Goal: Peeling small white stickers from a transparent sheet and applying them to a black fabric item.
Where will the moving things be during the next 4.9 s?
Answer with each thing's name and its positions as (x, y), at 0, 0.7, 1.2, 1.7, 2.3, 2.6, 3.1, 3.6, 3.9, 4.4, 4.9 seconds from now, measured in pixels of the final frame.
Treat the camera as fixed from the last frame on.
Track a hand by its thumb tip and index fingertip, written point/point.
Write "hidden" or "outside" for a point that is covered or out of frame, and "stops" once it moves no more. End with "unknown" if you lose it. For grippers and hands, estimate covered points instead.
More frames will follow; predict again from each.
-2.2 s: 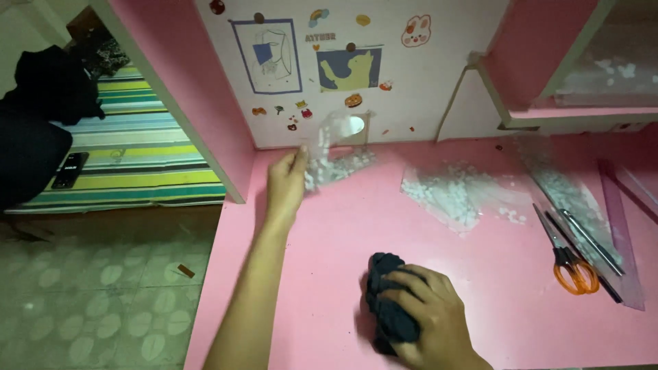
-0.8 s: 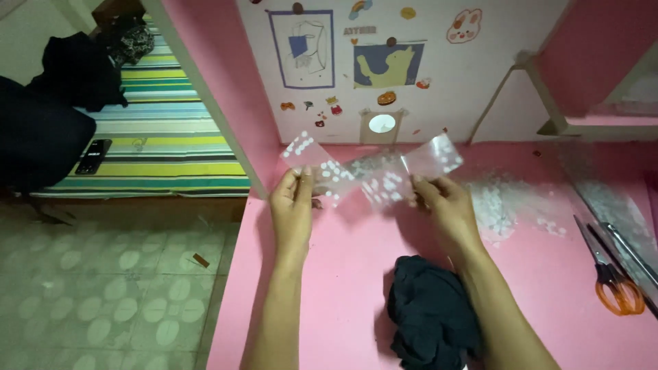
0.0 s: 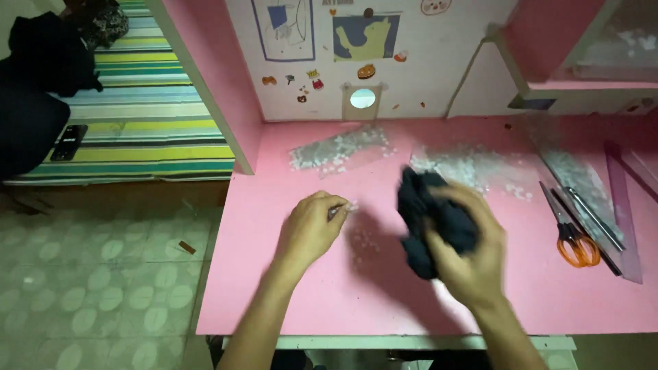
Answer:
black cloth: (432, 221) (377, 267) (361, 252) (386, 227) (405, 322) (411, 242) (359, 241) (344, 228) (398, 307) (315, 273) (476, 271)
clear sheet with white dots: (358, 226) (344, 222) (341, 211) (261, 202) (329, 226) (338, 222) (321, 215) (310, 206) (313, 215) (273, 207) (356, 251)
left hand: (341, 210)/(347, 207) (331, 216)/(328, 204) (329, 212)/(328, 196) (260, 231)/(259, 205) (328, 214)/(324, 204) (334, 220)/(328, 199) (312, 212)/(311, 201) (315, 213)/(308, 201) (292, 203)/(288, 198) (266, 226)/(271, 222) (355, 249)/(346, 223)
right hand: (420, 227)/(424, 199) (371, 285)/(366, 263) (351, 272)/(348, 251) (371, 227)/(369, 208) (392, 331)/(379, 310) (404, 245)/(399, 223) (340, 253)/(336, 224) (331, 248)/(324, 223) (381, 308)/(381, 290) (283, 291)/(288, 274) (467, 261)/(452, 246)

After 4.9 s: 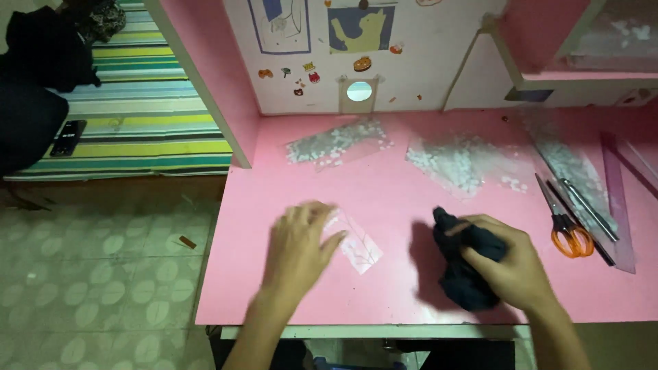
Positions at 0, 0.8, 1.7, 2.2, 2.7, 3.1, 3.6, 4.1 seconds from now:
black cloth: (470, 259) (360, 233) (421, 255) (424, 254) (377, 222) (410, 284) (400, 278) (427, 265)
clear sheet with white dots: (352, 241) (323, 220) (324, 220) (366, 266) (363, 248) (362, 234) (360, 220) (426, 160)
left hand: (351, 239)/(341, 214) (317, 222)/(318, 209) (304, 225)/(297, 213) (364, 248)/(368, 223) (343, 220)/(347, 196) (348, 209)/(348, 211) (344, 199)/(346, 202) (406, 154)/(401, 146)
right hand: (460, 249)/(446, 235) (344, 247)/(340, 224) (403, 260)/(404, 240) (402, 256)/(406, 240) (366, 231)/(366, 209) (379, 288)/(387, 268) (363, 284)/(378, 269) (405, 264)/(410, 249)

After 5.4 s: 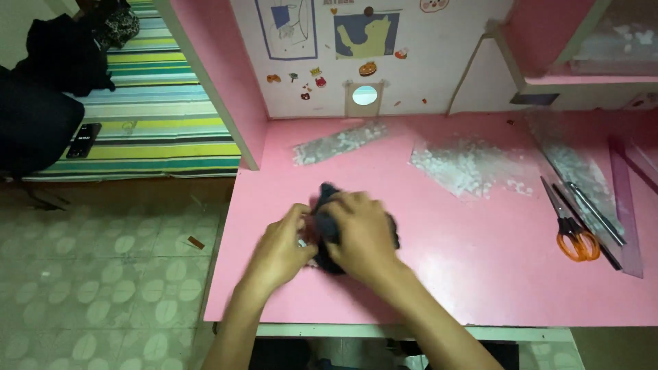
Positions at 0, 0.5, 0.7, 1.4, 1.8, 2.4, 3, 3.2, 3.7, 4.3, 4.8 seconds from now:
black cloth: (341, 229) (393, 217) (362, 208) (396, 214) (330, 236) (433, 283) (432, 276) (418, 228) (357, 266) (349, 254) (410, 238)
clear sheet with white dots: (307, 245) (330, 239) (314, 249) (318, 262) (262, 231) (358, 243) (363, 230) (346, 218) (335, 208) (333, 201) (274, 182)
left hand: (314, 252)/(315, 216) (307, 249)/(295, 230) (304, 251)/(292, 231) (287, 285)/(281, 290) (247, 286)/(237, 269) (344, 236)/(323, 229) (371, 204)/(371, 189) (335, 196)/(339, 173) (317, 191)/(318, 194) (320, 192)/(318, 194) (220, 185)/(224, 174)
right hand: (330, 236)/(324, 213) (387, 220)/(380, 199) (361, 220)/(353, 197) (384, 214)/(384, 194) (314, 252)/(312, 240) (412, 288)/(409, 267) (415, 283)/(410, 259) (402, 238)/(401, 209) (340, 285)/(337, 259) (331, 269)/(330, 249) (398, 237)/(394, 212)

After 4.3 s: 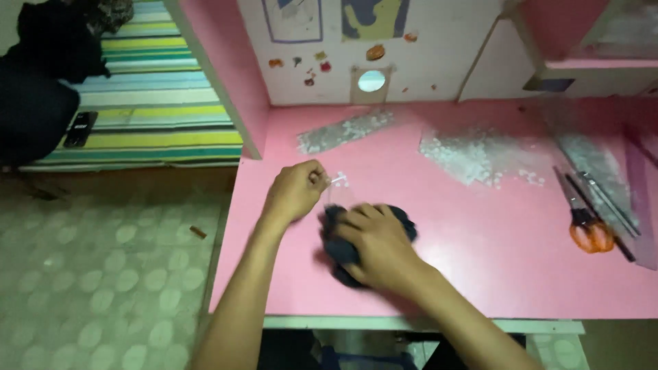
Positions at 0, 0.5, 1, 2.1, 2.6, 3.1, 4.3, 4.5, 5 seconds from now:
black cloth: (355, 247) (418, 230) (382, 316) (350, 217) (393, 180) (427, 184) (423, 288) (374, 204) (408, 274)
clear sheet with white dots: (338, 192) (280, 172) (321, 220) (394, 190) (353, 238) (347, 270) (366, 212) (347, 181) (358, 200)
left hand: (324, 183)/(322, 185) (222, 175)/(226, 164) (298, 233)/(298, 231) (322, 245)/(319, 253) (320, 256)/(329, 258) (358, 240)/(362, 220) (339, 174)/(338, 178) (336, 179)/(336, 182) (332, 163)/(332, 165)
right hand: (336, 262)/(335, 242) (405, 228)/(401, 203) (375, 346)/(351, 314) (338, 225)/(326, 200) (382, 185)/(379, 164) (419, 172)/(424, 157) (417, 282)/(397, 265) (378, 212)/(365, 184) (381, 279)/(384, 260)

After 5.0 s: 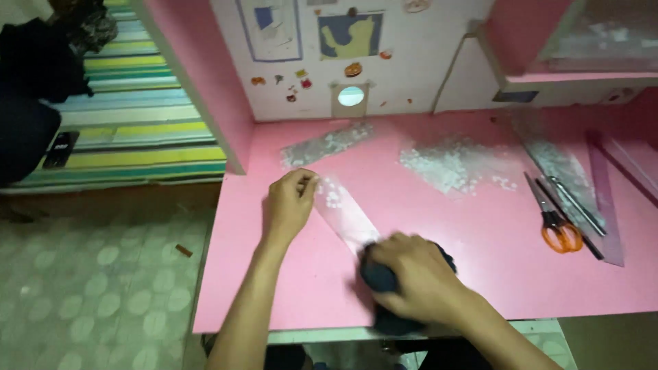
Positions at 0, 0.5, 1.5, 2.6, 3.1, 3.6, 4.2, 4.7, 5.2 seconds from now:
black cloth: (394, 286) (404, 273) (404, 269) (402, 259) (402, 259) (397, 261) (342, 235) (349, 226) (432, 278)
clear sheet with white dots: (343, 214) (425, 136) hidden hidden hidden hidden hidden hidden hidden
clear sheet with small white stickers: hidden hidden (343, 139) (347, 171) (335, 171) (326, 216) (315, 205) (323, 202) (289, 185)
clear sheet with white dots: hidden hidden hidden (354, 158) (373, 161) (386, 163) stops
left hand: (316, 179)/(317, 181) (410, 137)/(410, 130) (326, 149)/(323, 139) (349, 154)/(344, 153) (315, 161)/(307, 141) (312, 183)/(313, 187) (320, 195)/(324, 194) (327, 192)/(326, 198) (267, 189)/(264, 178)
right hand: (367, 291)/(370, 272) (391, 279)/(387, 258) (389, 269)/(387, 253) (351, 170)/(363, 160) (383, 161)/(379, 165) (370, 287)/(371, 232) (344, 241)/(330, 214) (355, 230)/(339, 202) (420, 271)/(413, 244)

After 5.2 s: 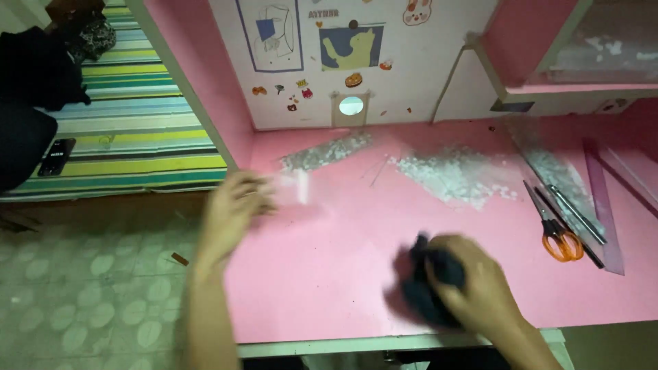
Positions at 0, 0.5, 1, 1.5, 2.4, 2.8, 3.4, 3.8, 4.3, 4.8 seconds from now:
black cloth: (434, 282) (321, 301) (406, 293) (345, 246) (352, 262) (357, 220) (406, 239) (344, 254) (346, 260) (387, 302)
clear sheet with small white stickers: (290, 189) (220, 234) (331, 231) (311, 210) (327, 262) (336, 291) (333, 274) (306, 242) (303, 248) (320, 263)
left hand: (268, 194)/(264, 182) (264, 253)/(255, 241) (306, 209)/(311, 202) (299, 202)/(300, 205) (320, 290)/(326, 295) (316, 325)/(330, 317) (316, 245)/(313, 241) (303, 231)/(301, 212) (302, 239)/(296, 218) (302, 234)/(292, 223)
right hand: (423, 275)/(415, 248) (302, 309)/(286, 288) (391, 283)/(379, 264) (329, 264)/(321, 240) (334, 263)/(326, 240) (353, 204)/(352, 191) (395, 221)/(396, 206) (333, 256)/(321, 241) (333, 267)/(318, 254) (358, 312)/(344, 303)

